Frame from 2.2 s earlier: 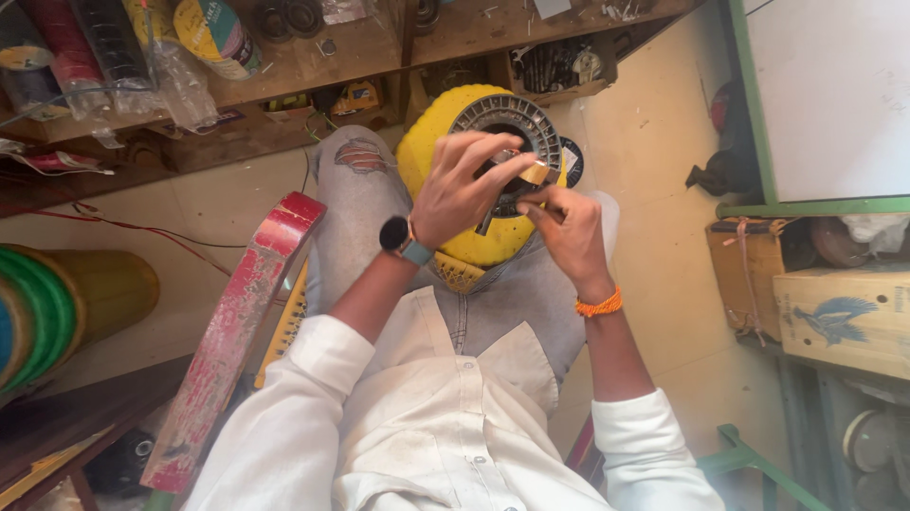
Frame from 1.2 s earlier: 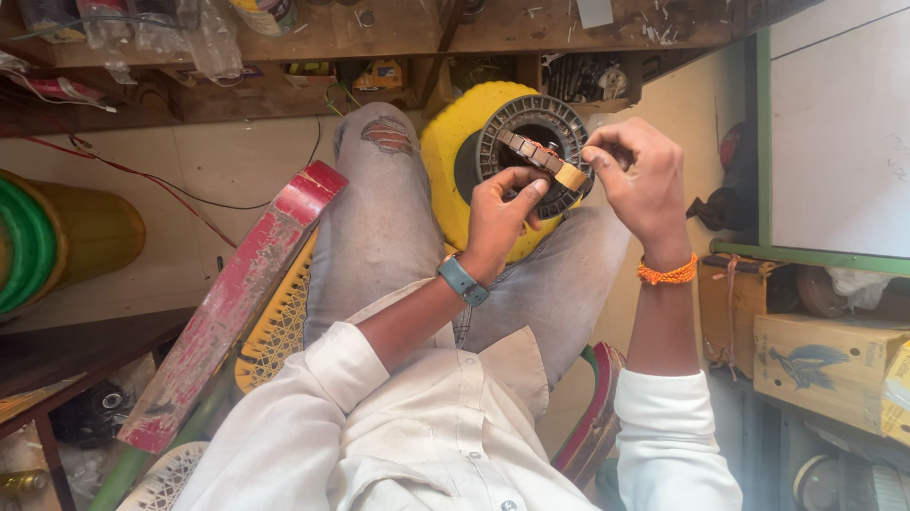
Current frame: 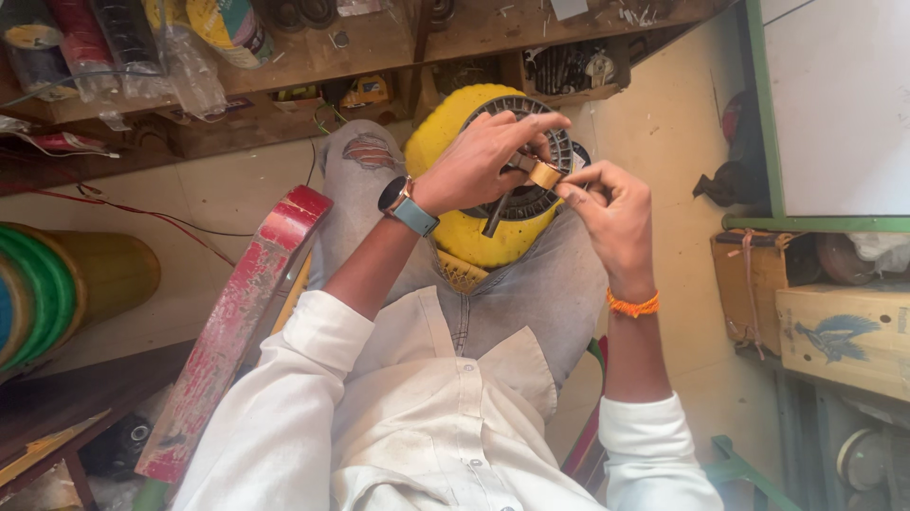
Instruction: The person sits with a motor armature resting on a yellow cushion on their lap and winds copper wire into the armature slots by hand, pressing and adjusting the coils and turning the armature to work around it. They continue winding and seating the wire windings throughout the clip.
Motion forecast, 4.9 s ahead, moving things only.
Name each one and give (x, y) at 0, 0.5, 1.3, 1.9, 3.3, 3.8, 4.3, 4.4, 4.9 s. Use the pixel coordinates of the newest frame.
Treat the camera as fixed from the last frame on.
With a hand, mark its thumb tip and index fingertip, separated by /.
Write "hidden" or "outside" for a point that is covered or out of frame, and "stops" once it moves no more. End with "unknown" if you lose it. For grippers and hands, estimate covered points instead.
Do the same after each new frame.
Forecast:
thin copper wire with guide tube: (577, 186) (579, 192) (559, 200) (564, 196) (525, 255) (576, 147) (569, 137) (574, 141) (570, 184)
left hand: (526, 183)/(563, 127) (534, 184)/(562, 155) (527, 190)/(548, 164) (527, 187)/(543, 160) (515, 217)/(519, 203) (528, 190)/(524, 187) (528, 181)/(514, 169) (531, 190)/(523, 158) (521, 182)/(542, 94)
right hand: (561, 188)/(566, 186) (559, 189)/(568, 190) (544, 194)/(551, 198) (554, 194)/(555, 186) (506, 253)/(502, 234) (571, 143)/(569, 136) (558, 134)/(560, 129) (563, 136)/(565, 133) (571, 186)/(568, 180)

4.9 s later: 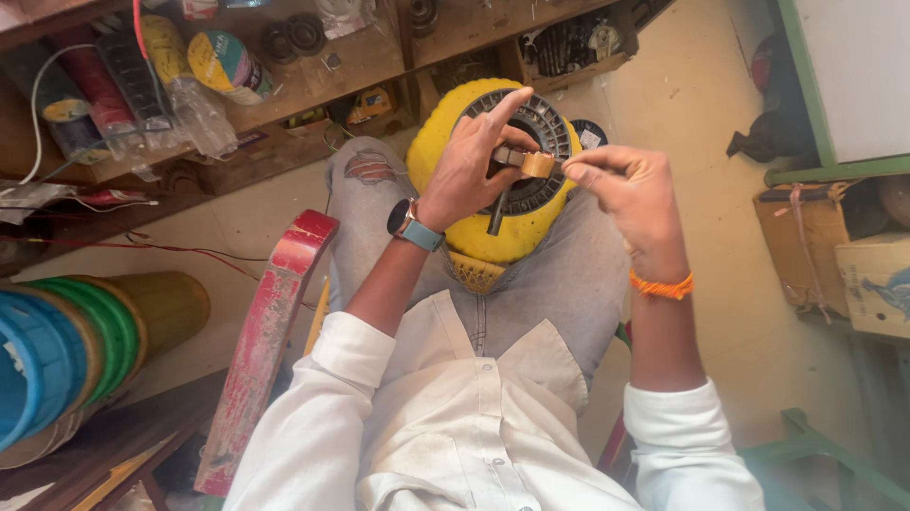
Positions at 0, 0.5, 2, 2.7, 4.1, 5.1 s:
thin copper wire with guide tube: (572, 169) (576, 178) (571, 104) (602, 127) (544, 230) (548, 257)
left hand: (523, 174)/(526, 83) (527, 168)/(533, 74) (528, 170)/(528, 170) (540, 182)/(531, 139) (527, 178)/(558, 151) (529, 216)/(534, 206)
right hand: (572, 171)/(569, 165) (561, 180)/(558, 172) (554, 104)/(557, 96) (580, 115)/(597, 114) (524, 225)/(531, 221) (533, 247)/(535, 241)

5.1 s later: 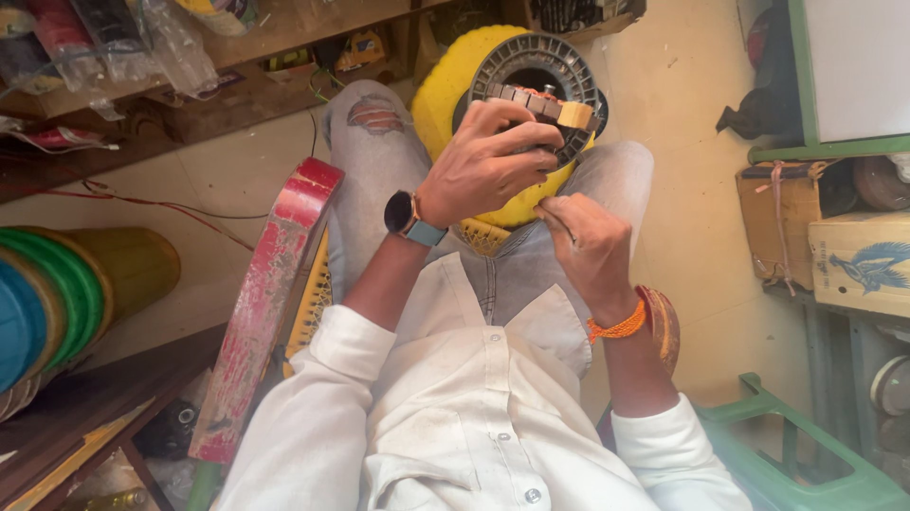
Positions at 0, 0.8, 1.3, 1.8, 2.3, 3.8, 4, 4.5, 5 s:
motor armature with copper coils: (540, 106) (539, 101) (540, 111) (531, 124) (532, 120) (501, 201) stops
thin copper wire with guide tube: (556, 221) (588, 78) (587, 81) (596, 125) (538, 186) hidden hidden hidden hidden
left hand: (540, 177)/(547, 166) (540, 128)/(538, 126) (534, 135)/(517, 112) (512, 141)/(550, 35) (517, 144)/(553, 42) (509, 174)/(519, 174) (501, 175)/(510, 172) (490, 178)/(496, 161) (478, 172)/(489, 148)
right hand: (541, 211)/(544, 204) (582, 69)/(586, 67) (571, 68)/(576, 67) (592, 125)/(591, 122) (518, 184)/(521, 174) (491, 265)/(503, 249) (491, 260)/(501, 246) (493, 262)/(508, 259) (492, 254)/(502, 248)

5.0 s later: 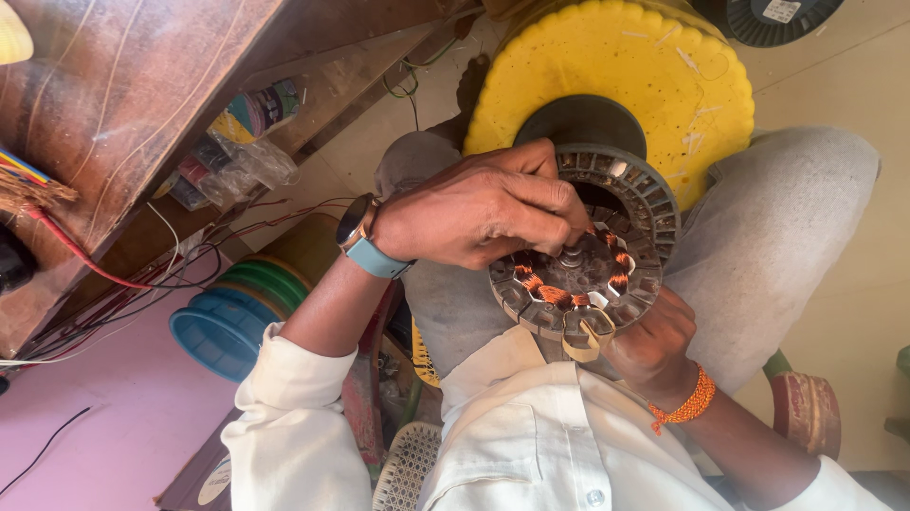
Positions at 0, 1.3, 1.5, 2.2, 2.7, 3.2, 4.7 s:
motor armature with copper coils: (576, 265) (574, 254) (572, 256) (575, 244) (600, 286) (582, 245) (606, 188)
left hand: (533, 259)/(536, 245) (531, 271)/(569, 261) (517, 256)/(544, 244) (565, 185)/(563, 174) (628, 237)/(631, 229) (555, 230)/(552, 216) (605, 268)/(608, 254)
right hand: (583, 301)/(592, 301) (592, 293)/(604, 304) (589, 295)/(607, 311) (592, 295)/(610, 304) (604, 296)/(611, 300) (602, 288)/(615, 300) (645, 274)/(638, 269)

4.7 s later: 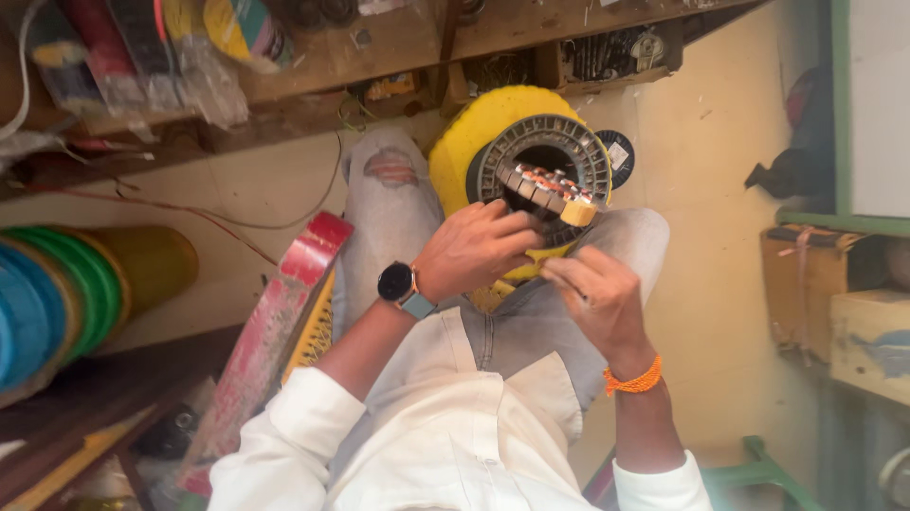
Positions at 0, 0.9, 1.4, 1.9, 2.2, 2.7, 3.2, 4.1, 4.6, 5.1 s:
motor armature with copper coils: (546, 190) (556, 172) (550, 189) (544, 183) (550, 178) (553, 169) (560, 188) (552, 185) (553, 173) (552, 171)
thin copper wire with guide tube: (563, 282) (621, 154) (595, 216) (543, 259) (605, 249) (610, 145) (627, 166) (560, 232) (592, 272) (641, 183)
left hand: (529, 260)/(538, 242) (556, 204)/(546, 188) (538, 204)/(586, 159) (527, 233)/(561, 220) (555, 230)/(550, 200) (555, 192)/(520, 169) (568, 206)/(601, 145) (540, 209)/(582, 165) (550, 241)/(571, 237) (552, 208)/(554, 201)
right hand: (554, 272)/(553, 263) (611, 154)/(612, 147) (597, 219)/(589, 213) (534, 251)/(540, 243) (590, 238)/(597, 235) (606, 147)/(604, 139) (618, 167)/(618, 161) (544, 224)/(548, 218) (577, 270)/(582, 261) (632, 182)/(639, 172)

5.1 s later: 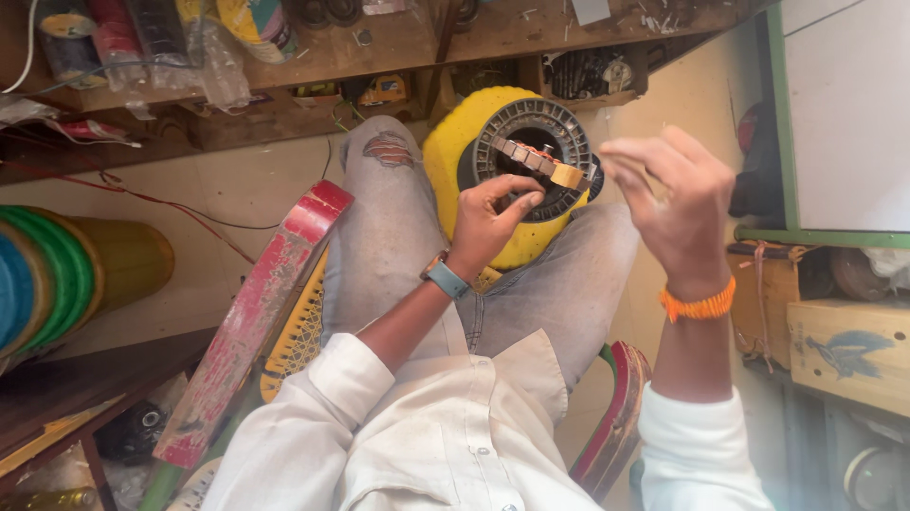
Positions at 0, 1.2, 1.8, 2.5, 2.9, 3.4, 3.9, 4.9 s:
thin copper wire with guide tube: (620, 162) (633, 196) (543, 245) (576, 178) (581, 136) (609, 164) (577, 206) hidden
left hand: (537, 197)/(539, 191) (533, 185)/(583, 120) (529, 185)/(568, 131) (529, 193)/(527, 188) (535, 172)/(522, 171) (543, 191)/(578, 137) (529, 188)/(565, 148) (526, 205)/(533, 194)
right hand: (612, 162)/(618, 152) (628, 190)/(626, 193) (538, 243)/(539, 236) (568, 175)/(573, 173) (570, 133)/(570, 128) (603, 165)/(601, 160) (567, 208)/(564, 204) (557, 220)/(560, 211)

